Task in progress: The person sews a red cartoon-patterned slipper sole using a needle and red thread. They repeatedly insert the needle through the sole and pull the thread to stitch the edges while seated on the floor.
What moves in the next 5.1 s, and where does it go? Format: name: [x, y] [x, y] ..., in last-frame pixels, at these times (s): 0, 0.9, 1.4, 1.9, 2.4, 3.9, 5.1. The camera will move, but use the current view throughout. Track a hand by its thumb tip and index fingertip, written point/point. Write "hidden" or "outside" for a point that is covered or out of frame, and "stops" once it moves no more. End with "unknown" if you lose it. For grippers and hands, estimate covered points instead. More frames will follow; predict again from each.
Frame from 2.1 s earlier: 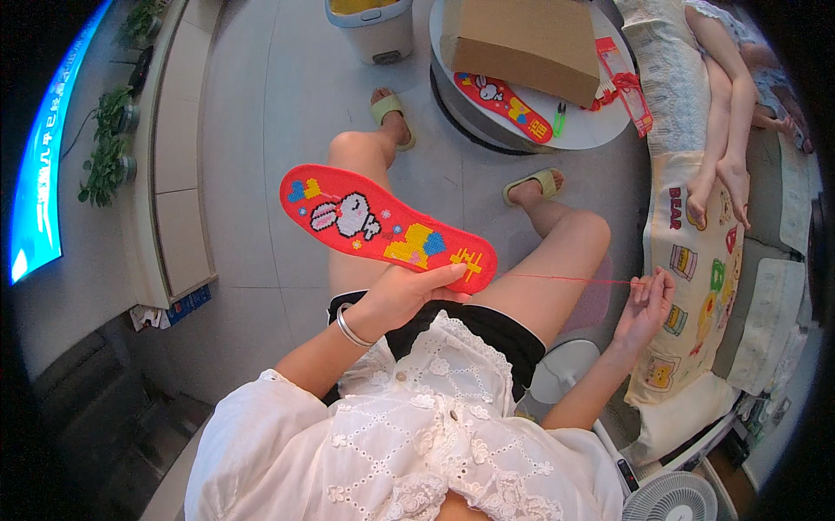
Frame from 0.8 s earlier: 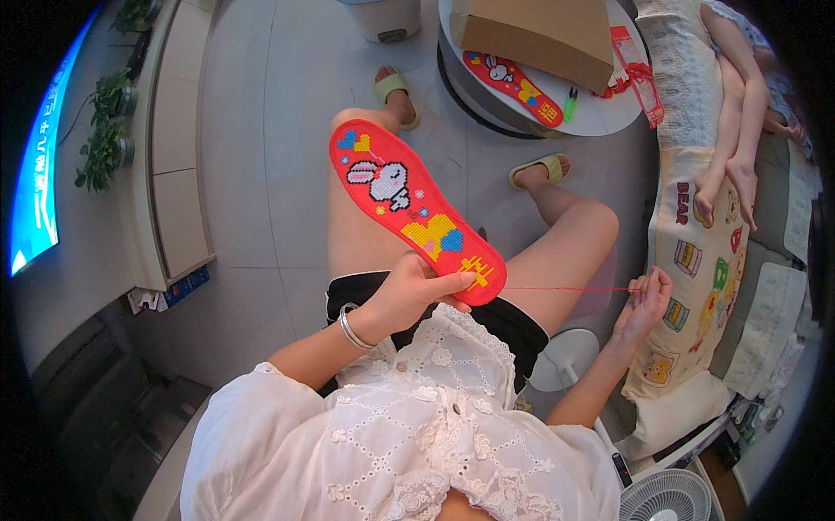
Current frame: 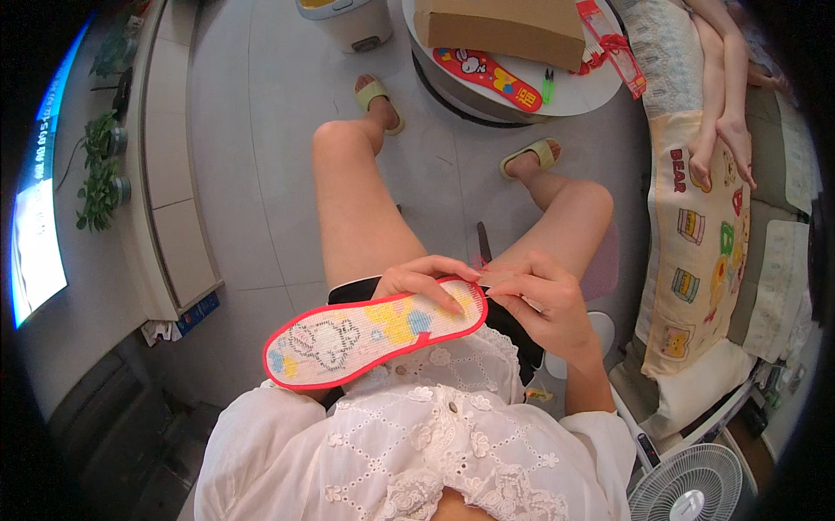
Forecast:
red embroidered rabbit insole: [376, 333] [373, 328] [415, 222] [420, 215] [420, 214] [395, 201] [322, 167]
needle with red thread: [487, 290] [479, 292] [501, 295] hidden hidden [497, 261] [621, 272]
left hand: [431, 343]/[454, 316] [427, 346]/[456, 315] [471, 302]/[475, 283] [472, 287]/[474, 267] [474, 289]/[475, 267] [463, 268]/[461, 245] [415, 206]/[411, 197]
right hand: [500, 297]/[500, 291] [494, 302]/[494, 295] [491, 308]/[488, 303] [492, 295]/[483, 276] [496, 298]/[479, 273] [485, 279]/[493, 267] [655, 278]/[657, 271]

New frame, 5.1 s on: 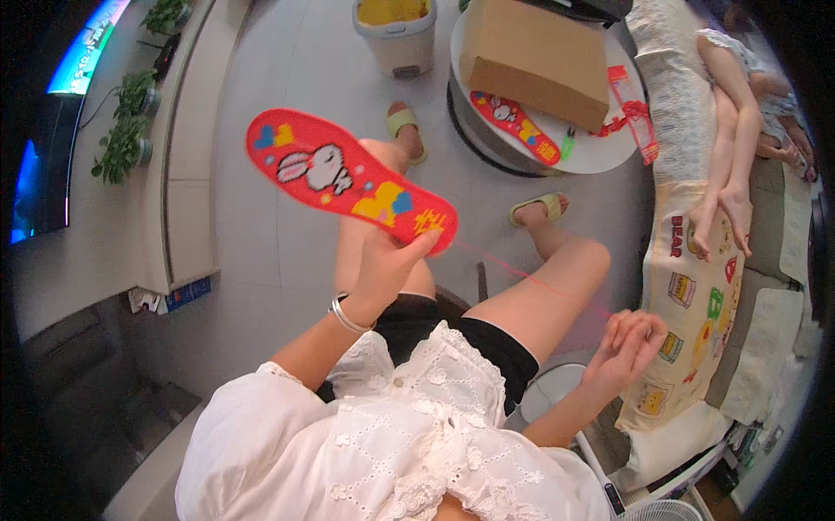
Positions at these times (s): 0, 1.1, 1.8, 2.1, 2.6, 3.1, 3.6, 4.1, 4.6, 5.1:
red embroidered rabbit insole: [355, 181] [379, 197] [413, 343] [376, 331] [399, 225] [398, 226] [382, 329] [383, 339] stops
needle with red thread: [608, 317] [474, 264] [492, 267] [484, 303] [534, 276] [587, 269] [509, 316] [494, 315] [494, 317] [496, 326]
left hand: [432, 233]/[430, 225] [456, 260]/[455, 248] [463, 293]/[462, 276] [470, 313]/[470, 305] [470, 297]/[468, 272] [467, 294]/[466, 269] [417, 347]/[451, 337] [423, 366]/[455, 347] [419, 365]/[456, 347] [417, 368]/[457, 352]
right hand: [638, 324]/[641, 318] [483, 272]/[488, 270] [503, 273]/[503, 268] [494, 299]/[490, 299] [563, 267]/[560, 270] [615, 274]/[610, 276] [521, 323]/[524, 316] [505, 329]/[511, 323] [505, 330]/[509, 325] [506, 335]/[510, 330]

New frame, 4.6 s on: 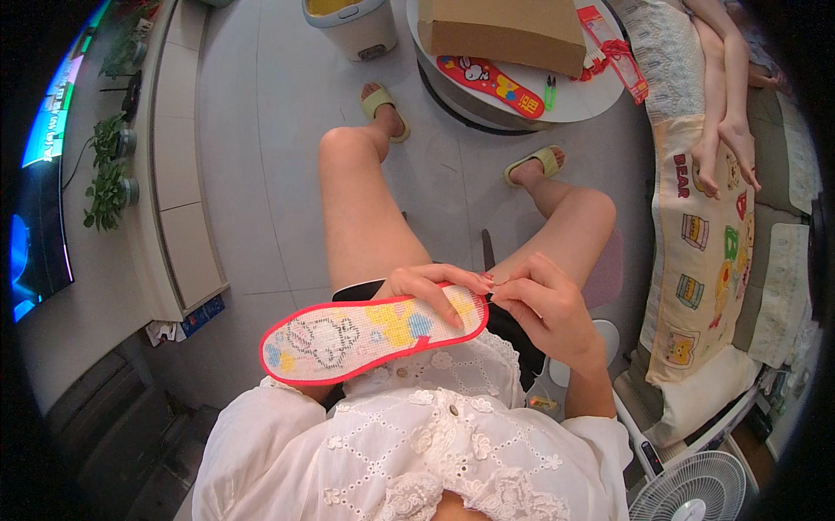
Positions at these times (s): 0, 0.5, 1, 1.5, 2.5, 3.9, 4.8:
red embroidered rabbit insole: [374, 332] [374, 334] [374, 334] [422, 222] [427, 214] [342, 190] [355, 194]
needle with red thread: [489, 292] [493, 301] [491, 303] hidden hidden [565, 287] [459, 253]
left hand: [415, 354]/[452, 329] [413, 357]/[455, 334] [416, 356]/[455, 336] [479, 311]/[484, 286] [480, 292]/[482, 277] [428, 242]/[427, 232] [439, 247]/[440, 237]
right hand: [504, 304]/[507, 298] [506, 309]/[508, 304] [506, 312]/[508, 307] [491, 310]/[489, 307] [496, 300]/[481, 280] [581, 276]/[584, 274] [469, 265]/[475, 262]

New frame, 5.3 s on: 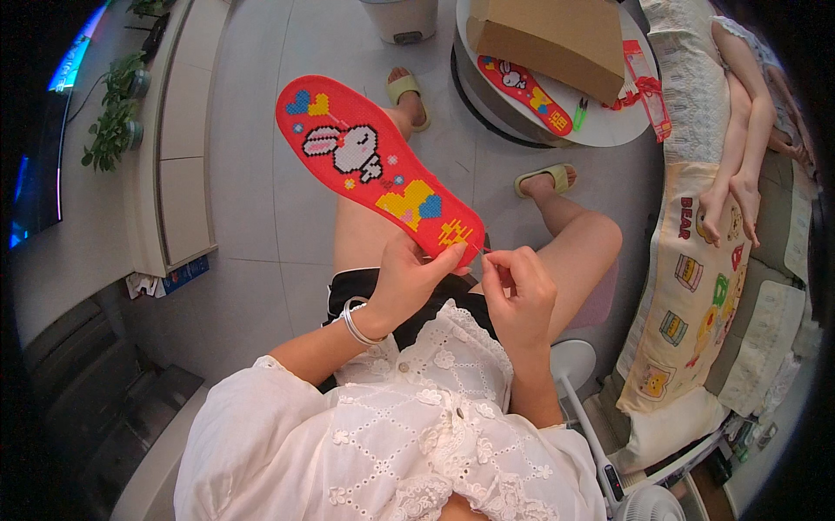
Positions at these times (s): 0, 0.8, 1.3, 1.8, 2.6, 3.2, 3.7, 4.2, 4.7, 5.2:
red embroidered rabbit insole: [381, 173] [382, 174] [495, 357] [402, 382] [426, 197] [419, 193] [415, 194] [396, 196] [385, 327] [384, 324]
needle with red thread: [480, 254] [481, 254] [485, 270] [488, 285] [604, 255] [620, 263] [621, 266] [617, 262] [500, 304] [495, 303]
left hand: [460, 246]/[461, 231] [462, 245]/[462, 236] [473, 285]/[472, 254] [475, 318]/[484, 294] [478, 279]/[480, 263] [470, 274]/[471, 258] [468, 273]/[470, 256] [472, 275]/[477, 261] [430, 350]/[465, 318] [432, 350]/[466, 316]
right hand: [486, 267]/[494, 265] [488, 266]/[494, 266] [476, 268]/[488, 261] [499, 296]/[495, 288] [614, 255]/[612, 253] [635, 261]/[633, 258] [643, 262]/[641, 262] [625, 260]/[624, 253] [516, 315]/[514, 305] [510, 316]/[509, 307]

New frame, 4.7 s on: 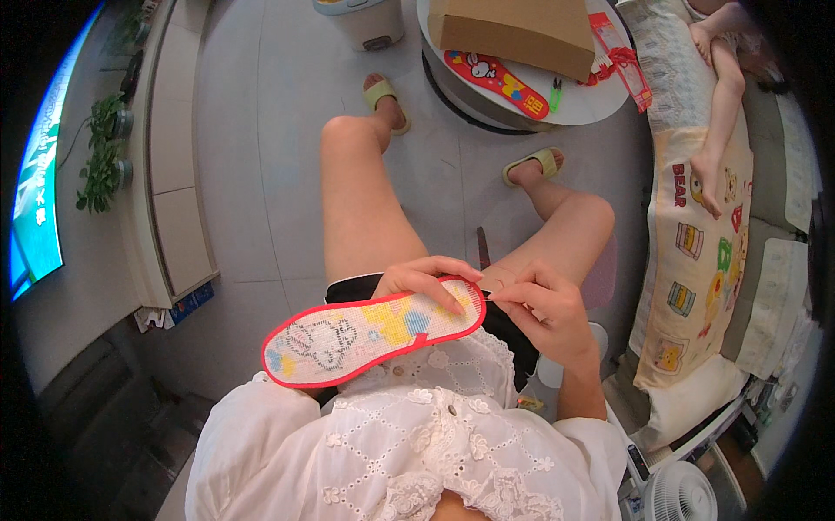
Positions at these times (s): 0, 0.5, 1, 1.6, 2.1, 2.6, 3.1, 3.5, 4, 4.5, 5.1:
red embroidered rabbit insole: [374, 332] [373, 329] [370, 329] [422, 215] [414, 207] [385, 199] [320, 174] [349, 190] [349, 190] [472, 333] [389, 207]
needle with red thread: [487, 297] [482, 297] [480, 306] [489, 285] [496, 270] [481, 292] [605, 310] [466, 247] [455, 248] hidden hidden
left hand: [421, 350]/[453, 316] [423, 350]/[454, 313] [429, 349]/[457, 320] [472, 292]/[474, 273] [467, 280]/[469, 265] [463, 268]/[461, 247] [413, 224]/[407, 208] [433, 241]/[431, 227] [437, 245]/[437, 235] [450, 264]/[446, 249] [465, 287]/[465, 253]
right hand: [506, 306]/[501, 297] [499, 308]/[496, 299] [499, 316]/[493, 310] [489, 294]/[485, 274] [496, 278]/[500, 260] [483, 296]/[487, 295] [637, 287]/[636, 284] [476, 258]/[477, 252] [466, 259]/[469, 253] [457, 258]/[465, 249] [487, 271]/[477, 267]

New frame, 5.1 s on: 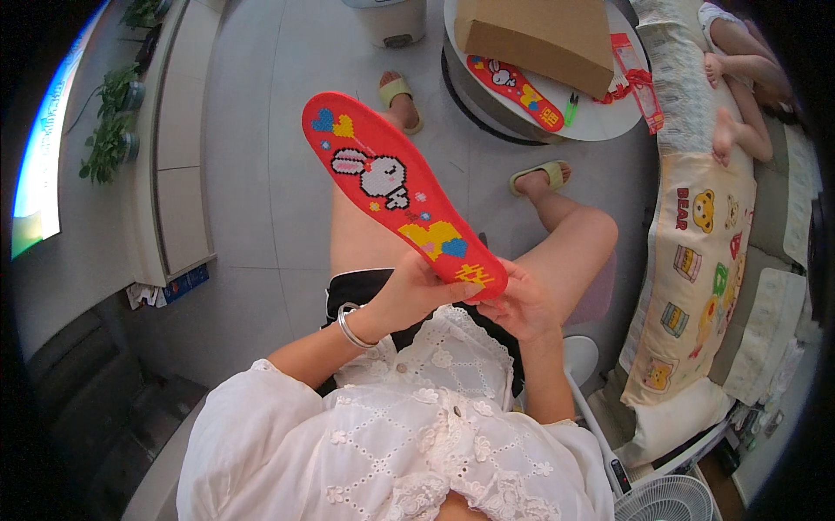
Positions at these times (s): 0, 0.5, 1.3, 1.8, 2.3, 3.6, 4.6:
red embroidered rabbit insole: [404, 202] [403, 195] [401, 196] [370, 328] [377, 337] [438, 197] [307, 196]
needle with red thread: hidden [566, 257] [576, 257] [564, 268] [488, 301] [513, 265] [585, 304]
left hand: [473, 288]/[476, 254] [466, 273]/[467, 249] [464, 275]/[466, 252] [418, 345]/[459, 311] [412, 370]/[462, 324] [472, 285]/[473, 263] [413, 215]/[407, 201]
right hand: [494, 274]/[485, 270] [591, 256]/[587, 261] [607, 257]/[603, 254] [566, 276]/[568, 270] [501, 310]/[500, 302] [507, 289]/[514, 270] [605, 296]/[602, 296]

